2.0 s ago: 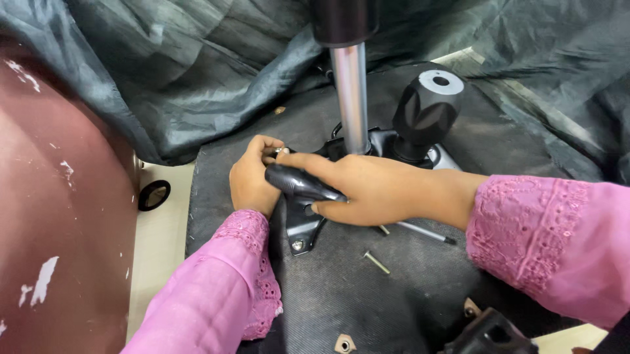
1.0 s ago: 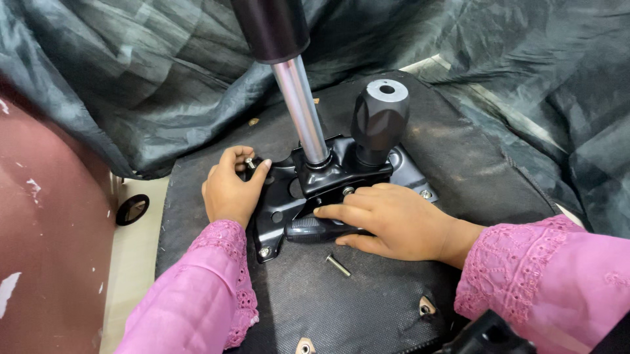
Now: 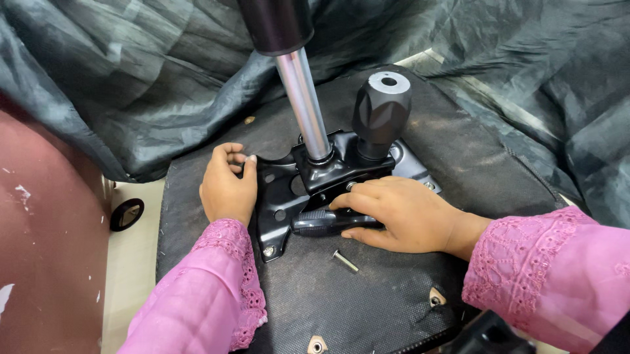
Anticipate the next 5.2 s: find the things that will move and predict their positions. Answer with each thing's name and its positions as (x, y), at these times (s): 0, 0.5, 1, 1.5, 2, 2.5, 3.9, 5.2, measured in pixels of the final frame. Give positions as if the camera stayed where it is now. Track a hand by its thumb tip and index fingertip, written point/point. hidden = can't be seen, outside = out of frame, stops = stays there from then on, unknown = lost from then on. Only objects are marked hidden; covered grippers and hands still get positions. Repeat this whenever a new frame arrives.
left hand: (253, 160)/(239, 151) (253, 163)/(239, 148) (260, 160)/(237, 150) (257, 154)/(250, 150) (252, 149)/(241, 147) (252, 151)/(242, 153) (245, 150)/(235, 152) (253, 159)/(246, 146)

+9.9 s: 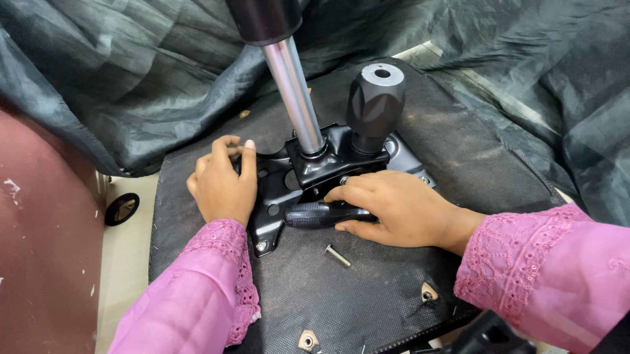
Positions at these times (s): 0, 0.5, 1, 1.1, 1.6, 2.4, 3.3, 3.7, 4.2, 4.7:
left hand: (250, 145)/(235, 142) (245, 147)/(232, 146) (252, 148)/(243, 147) (255, 147)/(244, 145) (248, 157)/(231, 145) (247, 159)/(230, 144) (251, 154)/(235, 143) (249, 152)/(232, 142) (250, 155)/(232, 143) (244, 158)/(236, 148)

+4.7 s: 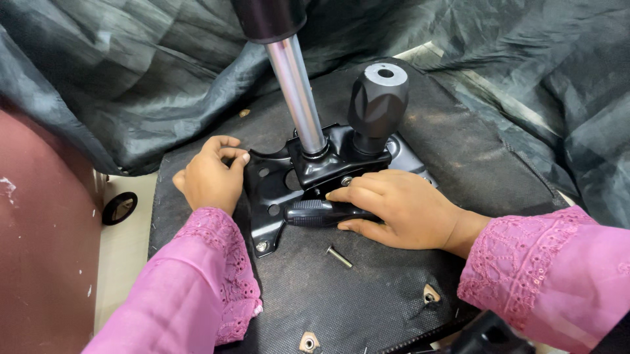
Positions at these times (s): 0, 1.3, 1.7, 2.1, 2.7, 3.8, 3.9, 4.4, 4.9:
left hand: (244, 157)/(236, 147) (242, 156)/(223, 142) (239, 155)/(226, 147) (238, 157)/(228, 146) (243, 158)/(220, 141) (314, 183)/(300, 163) (327, 196)/(309, 167) (354, 239)/(339, 205) (358, 244)/(336, 215)
right hand: (344, 231)/(331, 199) (345, 232)/(331, 202) (344, 232)/(329, 201) (343, 232)/(328, 200) (343, 232)/(329, 199) (350, 236)/(345, 208) (352, 227)/(348, 206) (365, 206)/(356, 195) (366, 209)/(352, 200)

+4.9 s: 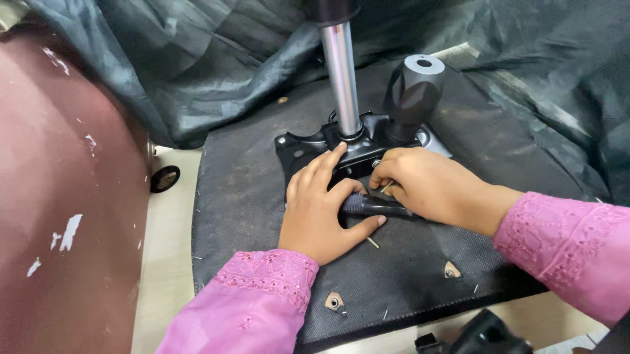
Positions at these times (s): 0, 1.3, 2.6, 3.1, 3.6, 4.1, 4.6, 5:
silver bolt: (387, 186) (397, 163) hidden hidden hidden hidden hidden hidden
left hand: (378, 223)/(360, 195) (411, 214)/(389, 166) (402, 166)/(387, 148) (403, 171)/(388, 151) (403, 171)/(389, 155) (396, 170)/(385, 163) (376, 159)/(328, 133) (386, 166)/(324, 137)
right hand: (388, 193)/(376, 185) (394, 173)/(381, 157) (406, 101)/(400, 99) (405, 98)/(404, 98) (401, 112)/(394, 103) (413, 129)/(407, 109) (427, 98)/(422, 78) (422, 101)/(425, 72)

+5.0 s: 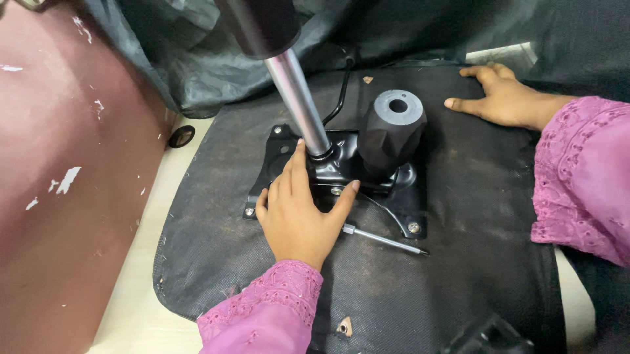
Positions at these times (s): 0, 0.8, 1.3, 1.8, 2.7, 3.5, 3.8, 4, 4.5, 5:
black-handled screwdriver: (349, 229) (349, 229) (349, 229) (349, 229) (349, 229) (349, 229) (349, 229) (349, 229) (349, 229) (370, 218)
left hand: (357, 187)/(298, 142) (361, 190)/(301, 143) (360, 190)/(304, 142) (351, 190)/(302, 142) (352, 188)/(303, 140) (350, 185)/(303, 142) (298, 157)/(290, 151) (290, 162)/(287, 158) (291, 179)/(294, 158) (310, 177)/(304, 159)
right hand: (448, 107)/(466, 71) (454, 106)/(478, 69) (459, 110)/(485, 75) (459, 118)/(487, 83) (471, 122)/(497, 95) (470, 132)/(457, 103) (422, 151)/(416, 130) (402, 174)/(418, 129) (364, 239)/(359, 200) (369, 232)/(359, 207)

